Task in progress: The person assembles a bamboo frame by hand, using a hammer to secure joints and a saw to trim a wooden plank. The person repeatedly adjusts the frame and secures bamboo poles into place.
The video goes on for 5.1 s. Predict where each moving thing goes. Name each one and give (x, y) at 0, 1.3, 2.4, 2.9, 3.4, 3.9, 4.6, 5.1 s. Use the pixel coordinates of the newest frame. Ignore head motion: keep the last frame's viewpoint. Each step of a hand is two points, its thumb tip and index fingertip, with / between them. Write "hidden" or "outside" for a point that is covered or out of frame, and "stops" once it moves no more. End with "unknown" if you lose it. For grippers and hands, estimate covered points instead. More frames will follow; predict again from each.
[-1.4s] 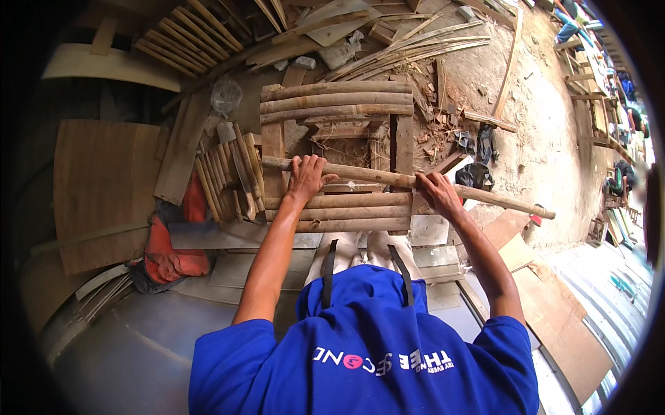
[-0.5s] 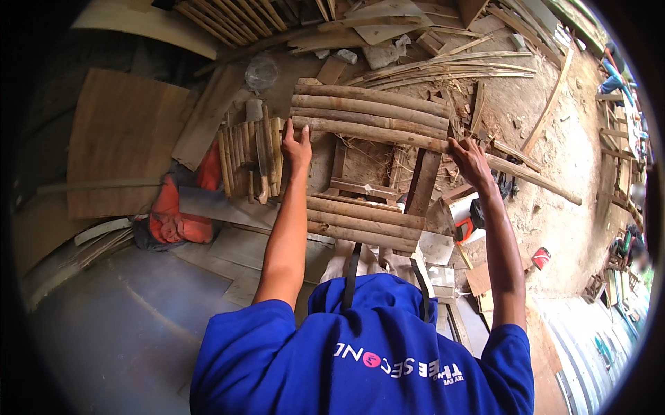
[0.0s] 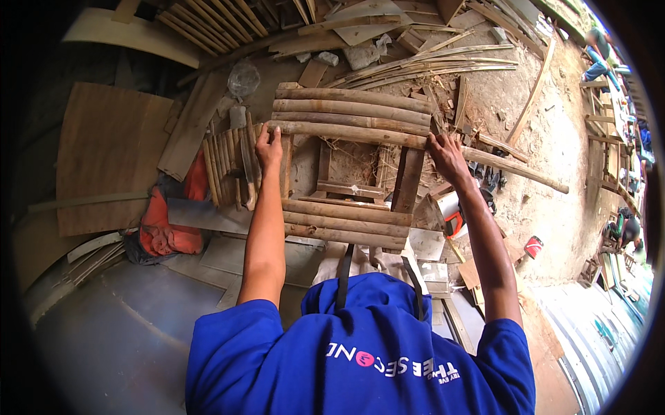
long bamboo pole: (426, 143) (428, 144) (424, 141) (424, 140) (424, 140) (422, 175) (415, 199) (415, 197)
left hand: (276, 127)/(267, 120) (278, 127)/(269, 118) (279, 125)/(270, 120) (280, 125)/(270, 119) (281, 124)/(273, 116) (279, 156)/(271, 146) (277, 176)/(272, 165) (270, 177)/(272, 169)
right hand: (433, 150)/(430, 133) (433, 152)/(430, 133) (428, 156)/(414, 136) (429, 159)/(416, 135) (434, 155)/(416, 134) (431, 190)/(411, 171) (415, 206)/(410, 192) (416, 202)/(413, 189)

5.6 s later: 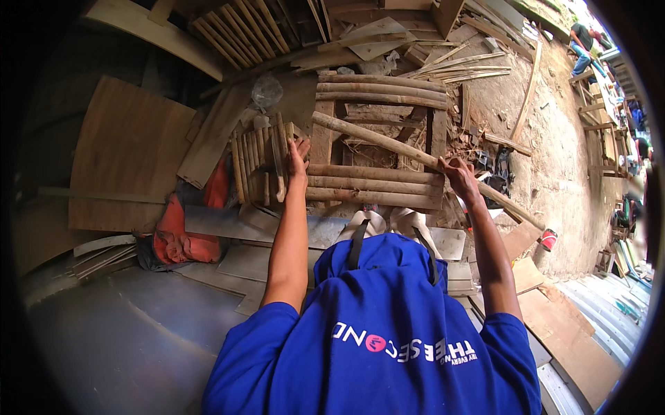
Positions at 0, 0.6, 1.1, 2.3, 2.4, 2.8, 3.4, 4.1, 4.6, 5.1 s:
left hand: (290, 138)/(299, 138) (317, 125)/(310, 120) (311, 153)/(309, 153) (305, 159)/(303, 159) (305, 160)/(303, 160) (308, 160)/(306, 160) (347, 154)/(343, 143) (384, 165)/(381, 150) (414, 175)/(419, 159) (408, 173)/(415, 156)
right hand: (447, 171)/(439, 159) (450, 174)/(440, 168) (447, 172)/(437, 161) (449, 175)/(444, 165) (450, 177)/(445, 165) (411, 181)/(406, 158) (393, 186)/(397, 159) (408, 190)/(420, 168) (439, 203)/(445, 190) (454, 218)/(465, 218)

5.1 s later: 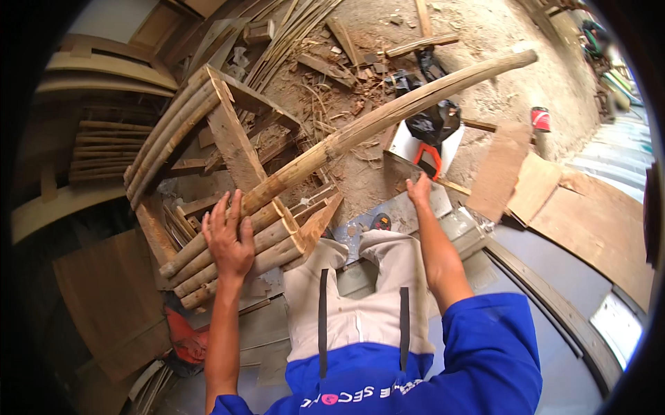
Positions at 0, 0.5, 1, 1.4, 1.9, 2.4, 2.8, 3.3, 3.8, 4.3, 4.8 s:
long bamboo pole: (303, 166) (294, 160) (292, 168) (299, 167) (303, 163) (304, 166) (304, 170) (307, 175) (310, 178) stops
hand saw with orange handle: (429, 149) (423, 156) (402, 215) (419, 274) (286, 305) (268, 307) (250, 306) (233, 288) (224, 269) (227, 222) (220, 215)
black plastic bag: (433, 121) (433, 121) (391, 164) (372, 179) stops
left hand: (248, 220)/(239, 192) (241, 218)/(233, 191) (267, 195)/(249, 192) (278, 187)/(260, 185) (281, 177)/(263, 188) (259, 172)/(269, 188) (257, 176)/(266, 189) (259, 182)/(268, 200) (261, 185)/(269, 205) stops
right hand: (406, 179)/(421, 170) (403, 174)/(416, 161) (406, 243)/(413, 241) (416, 322)/(413, 318) (328, 342)/(343, 342) (315, 351)/(335, 350) (300, 346)/(323, 347) (288, 337)/(311, 345) (281, 328)/(305, 340) (270, 276)/(290, 285) (266, 278)/(283, 280)

